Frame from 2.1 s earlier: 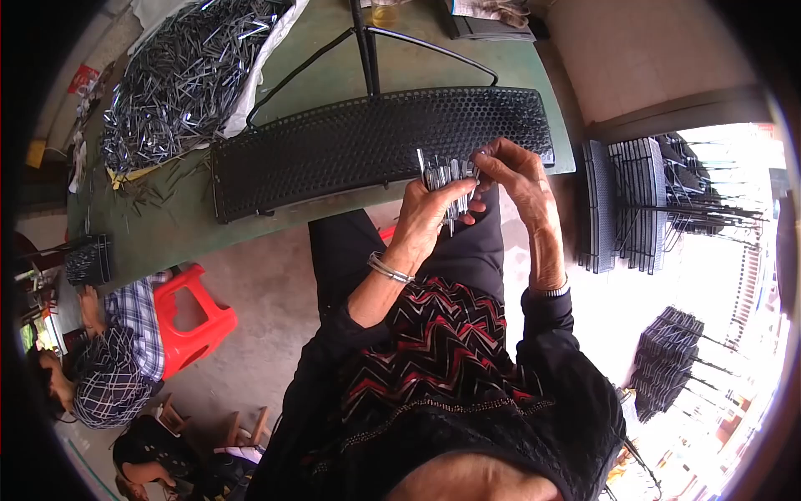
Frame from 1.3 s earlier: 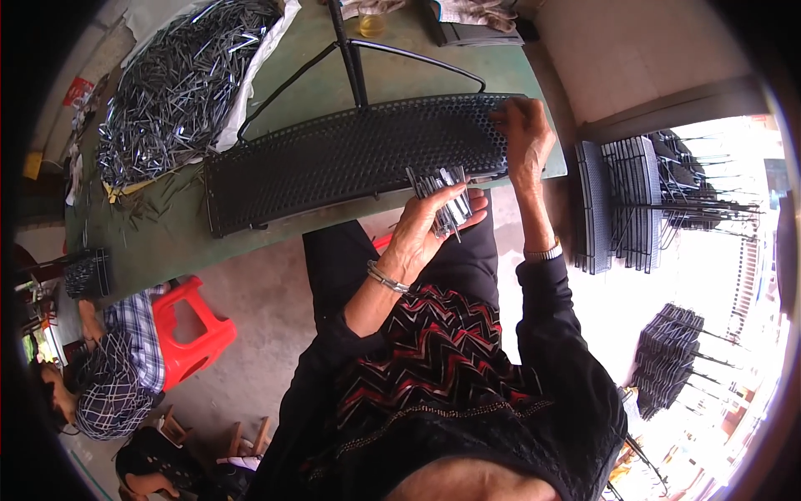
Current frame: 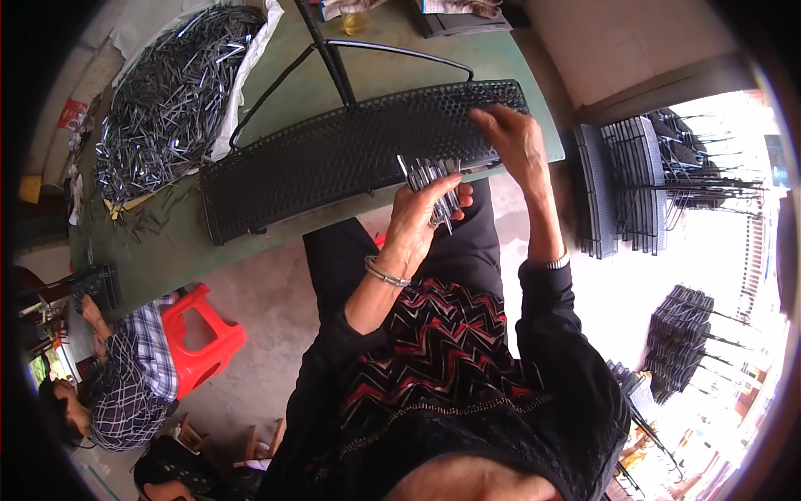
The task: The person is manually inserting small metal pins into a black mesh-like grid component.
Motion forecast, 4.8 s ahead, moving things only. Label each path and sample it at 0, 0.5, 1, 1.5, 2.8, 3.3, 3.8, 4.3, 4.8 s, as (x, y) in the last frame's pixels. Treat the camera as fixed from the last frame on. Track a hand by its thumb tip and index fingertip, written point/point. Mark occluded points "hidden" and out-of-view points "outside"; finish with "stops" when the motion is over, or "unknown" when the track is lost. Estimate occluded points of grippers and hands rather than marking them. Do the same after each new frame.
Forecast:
left hand: (454, 176)/(459, 176) (456, 166)/(462, 166) (457, 169)/(463, 172) (458, 173)/(464, 172) (461, 171)/(467, 178) (469, 181)/(475, 186) (468, 185)/(473, 187) stops
right hand: (478, 112)/(485, 114) (511, 92)/(513, 90) (477, 86)/(479, 82) (464, 163)/(464, 164) (494, 114)/(498, 103) (479, 165)/(477, 169) stops

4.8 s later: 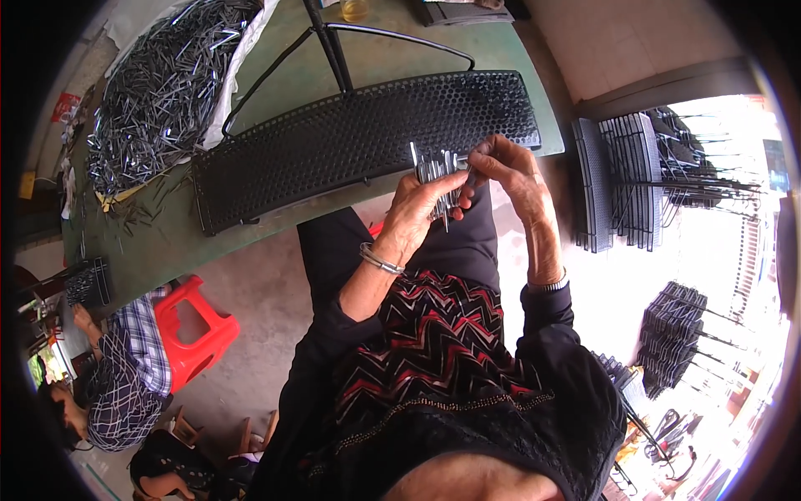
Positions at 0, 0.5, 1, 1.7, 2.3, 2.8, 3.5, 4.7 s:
small metal pin: hidden hidden hidden (467, 182) (513, 109) (505, 107) hidden hidden
left hand: (464, 176)/(465, 175) (463, 173)/(468, 176) (468, 182)/(473, 188) (463, 178)/(466, 179) (449, 166)/(459, 166) (453, 170)/(457, 173) (456, 176)/(461, 179) (451, 169)/(456, 167)
right hand: (475, 155)/(477, 160) (477, 156)/(476, 166) (471, 165)/(471, 171) (479, 157)/(478, 163) (530, 103)/(528, 104) (521, 99)/(523, 103) (509, 101)/(512, 98) (462, 156)/(463, 158)

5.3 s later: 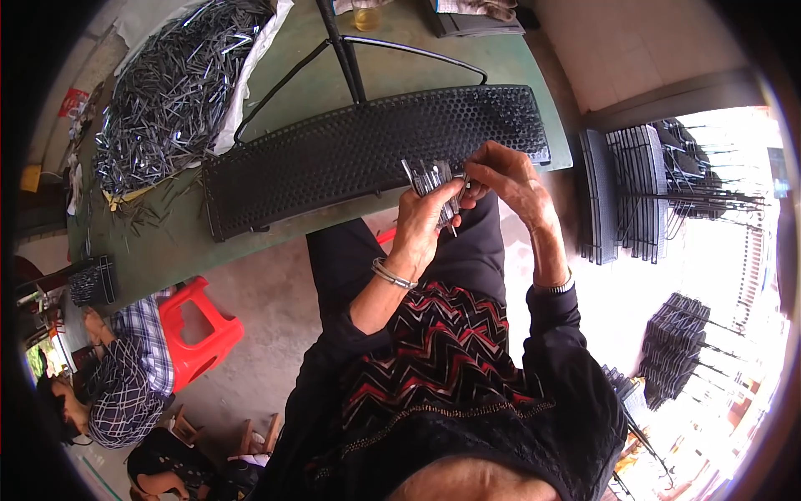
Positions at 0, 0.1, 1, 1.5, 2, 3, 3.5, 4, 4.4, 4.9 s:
bundle of metal pins: (432, 188) (433, 187) (433, 190) (431, 186) (432, 181) (458, 160) (475, 177) (468, 187) (441, 190) (439, 189)
small metal pin: (466, 185) (471, 168) hidden hidden hidden hidden hidden hidden hidden hidden
small metal pin: hidden hidden hidden hidden hidden hidden hidden hidden (471, 177) (509, 123)
left hand: (458, 182)/(463, 182) (458, 178)/(461, 177) (452, 176)/(462, 176) (449, 169)/(459, 176) (451, 167)/(458, 167) (488, 157)/(483, 147) (502, 175)/(502, 170) (493, 190)/(492, 193) (465, 189)/(469, 194) (464, 186)/(468, 189)
right hand: (470, 167)/(470, 170) (488, 148)/(487, 150) (494, 92)/(495, 94) (478, 91)/(482, 86) (471, 91)/(472, 85) (522, 141)/(479, 127) (511, 156)/(498, 157) (504, 166)/(498, 170) (479, 167)/(479, 171) (524, 115)/(524, 115)

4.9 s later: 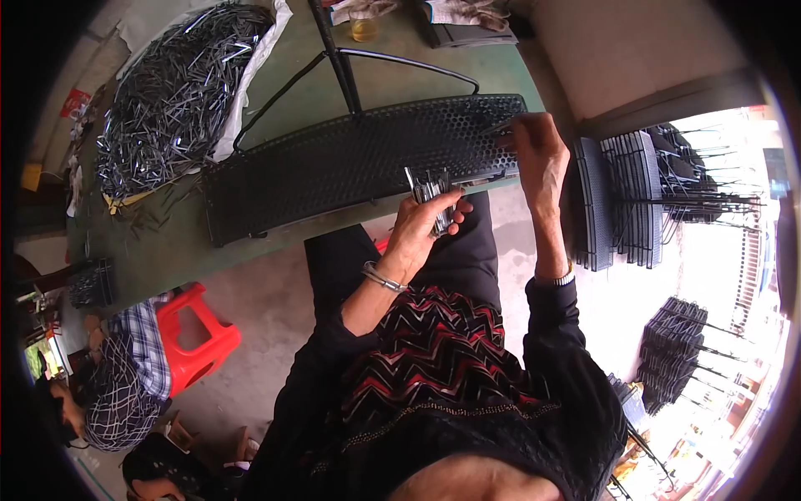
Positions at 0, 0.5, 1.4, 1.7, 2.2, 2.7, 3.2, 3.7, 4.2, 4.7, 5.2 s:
small metal pin: hidden hidden hidden hidden (470, 193) (501, 127) hidden hidden hidden hidden hidden
right hand: (514, 123)/(515, 123) (502, 112)/(501, 110) (471, 166)/(469, 167) (472, 178)/(472, 180) (480, 175)/(477, 176) (514, 124)/(517, 126) (506, 123)/(508, 122) (496, 124)/(495, 116) (473, 183)/(473, 182) (481, 183)/(476, 185) (480, 185)/(480, 189)

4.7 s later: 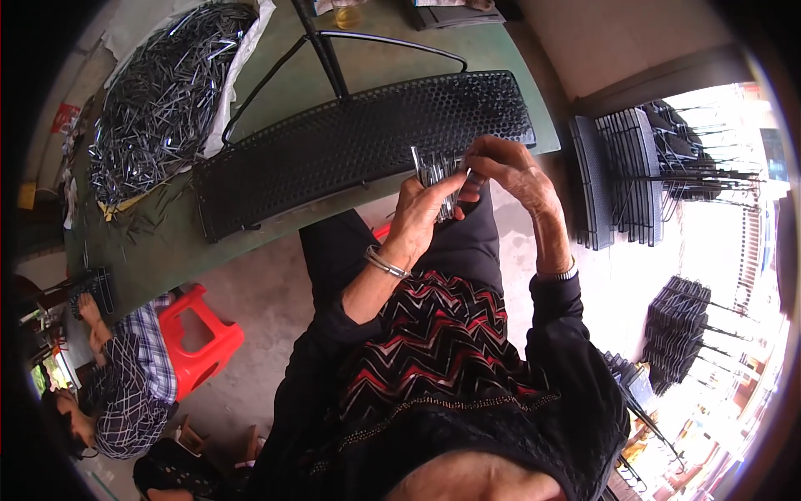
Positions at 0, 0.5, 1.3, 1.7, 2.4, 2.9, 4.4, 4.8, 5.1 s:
small metal pin: hidden (472, 160) (470, 170) (472, 173) (499, 119) hidden hidden hidden hidden
right hand: (474, 161)/(470, 163) (474, 163)/(474, 167) (476, 166)/(472, 169) (492, 157)/(489, 156) (515, 107)/(518, 103) (510, 106)/(512, 103) (509, 146)/(509, 151) (515, 117)/(519, 118) (509, 121)/(513, 122)

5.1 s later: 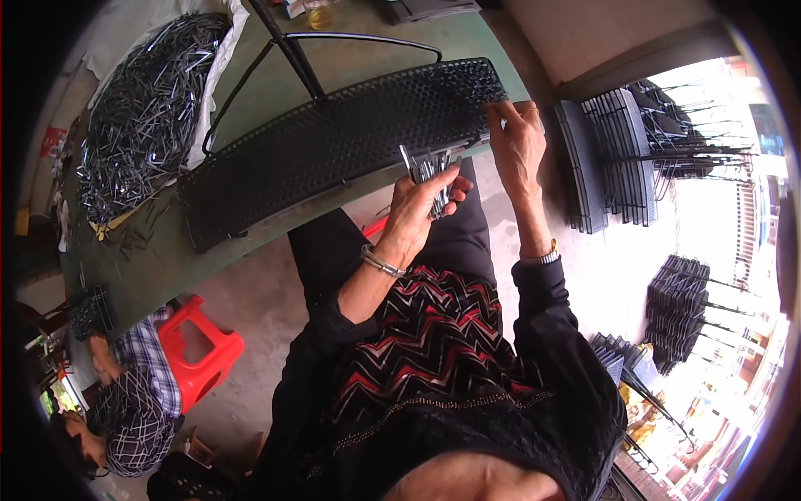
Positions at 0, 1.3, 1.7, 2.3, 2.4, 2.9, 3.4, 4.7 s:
bundle of metal pins: (427, 175) (426, 177) (426, 178) (409, 170) (407, 168) (402, 167) stops
left hand: (456, 168)/(457, 170) (450, 166)/(452, 172) (450, 167)/(453, 171) (428, 152)/(437, 158) (427, 151)/(436, 157) (421, 149)/(429, 157) (417, 148)/(425, 153) (424, 150)/(430, 149)
right hand: (490, 108)/(494, 109) (492, 115)/(494, 109) (462, 160)/(460, 158) (452, 68)/(455, 66) (449, 68)/(452, 67) (443, 66)/(449, 66) (430, 69)/(434, 65) (430, 136)/(436, 143)

